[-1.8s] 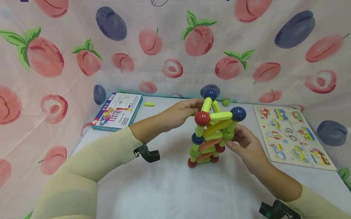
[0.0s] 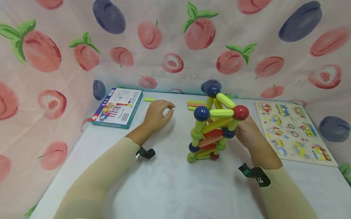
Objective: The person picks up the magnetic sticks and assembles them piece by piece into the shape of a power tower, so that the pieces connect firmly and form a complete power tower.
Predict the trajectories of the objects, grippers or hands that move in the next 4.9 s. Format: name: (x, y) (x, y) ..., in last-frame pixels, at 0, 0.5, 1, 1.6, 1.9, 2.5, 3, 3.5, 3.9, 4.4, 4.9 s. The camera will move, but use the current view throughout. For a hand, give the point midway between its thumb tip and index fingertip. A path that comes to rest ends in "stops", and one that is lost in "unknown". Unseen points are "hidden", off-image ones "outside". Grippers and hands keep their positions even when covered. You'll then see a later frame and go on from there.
magnetic stick and ball tower: (212, 129) (211, 129) (212, 128) (213, 128) (212, 128) (213, 128) (212, 129) (204, 128) stops
short lime-green magnetic stick: (149, 100) (165, 98) (179, 96) (206, 100) (208, 101) (209, 101) (207, 102) (202, 108) stops
left hand: (175, 109) (151, 100) (181, 94) (205, 98) (208, 98) (216, 87) (208, 109) (192, 115) (189, 114) (191, 110) (194, 103)
right hand: (226, 114) (231, 125) (246, 109) (244, 110) (244, 111) (244, 110) (229, 128) (221, 118) (220, 117) (217, 125) (217, 125)

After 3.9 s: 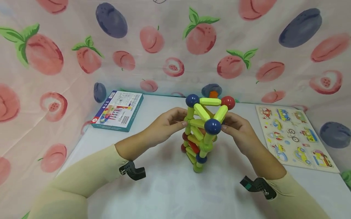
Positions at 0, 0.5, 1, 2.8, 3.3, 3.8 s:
long orange magnetic stick: hidden hidden hidden hidden (244, 75) (194, 75)
left hand: (189, 118) (191, 113) (194, 107) (190, 133) (189, 134) (188, 119)
right hand: (220, 121) (217, 129) (217, 129) (197, 118) (234, 82) (236, 116)

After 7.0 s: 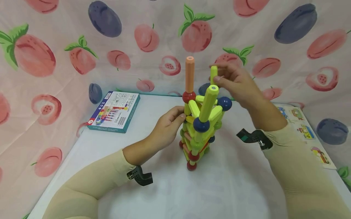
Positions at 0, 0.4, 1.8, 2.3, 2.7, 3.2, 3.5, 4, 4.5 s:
long lime-green magnetic stick: (208, 103) (208, 103) (208, 103) (208, 103) (208, 103) (208, 103) (208, 103) (208, 103) (209, 96)
long orange magnetic stick: (190, 74) (190, 74) (194, 75) (198, 75) (199, 74) (201, 79) stops
long lime-green magnetic stick: (214, 77) (231, 82) (232, 81) (232, 81) (232, 81) (224, 83) (222, 84) stops
lime-green magnetic ball: hidden hidden hidden (208, 50) (209, 52) (217, 59) (217, 60) stops
left hand: (188, 112) (188, 112) (194, 85) (195, 86) (197, 82) (201, 85) (201, 86) (198, 92) (205, 103)
right hand: (211, 75) (234, 71) (225, 79) (206, 49) (227, 48) (221, 85) (220, 84) (221, 88) (222, 81)

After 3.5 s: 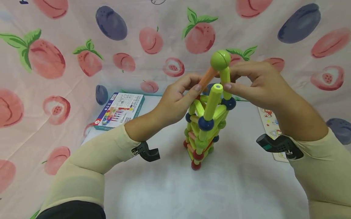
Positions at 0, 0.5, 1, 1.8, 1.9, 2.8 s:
magnetic stick and ball tower: (203, 129) (204, 128) (204, 128) (204, 129) (204, 128) (208, 101)
short lime-green magnetic stick: (219, 113) (219, 113) (219, 113) (219, 114) (219, 114) (212, 83)
long lime-green magnetic stick: (213, 102) (213, 102) (213, 95) (211, 96) (212, 96) (207, 63)
long orange magnetic stick: (205, 79) (205, 79) (205, 79) (203, 83) (202, 83) (212, 61)
long lime-green magnetic stick: (225, 83) (225, 83) (225, 84) (225, 87) (225, 87) (224, 62)
lime-green magnetic ball: (220, 60) (221, 63) (221, 63) (219, 65) (219, 65) (218, 39)
left hand: (205, 86) (202, 91) (209, 102) (191, 158) (193, 168) (190, 133)
right hand: (223, 84) (225, 87) (225, 80) (214, 141) (209, 147) (211, 129)

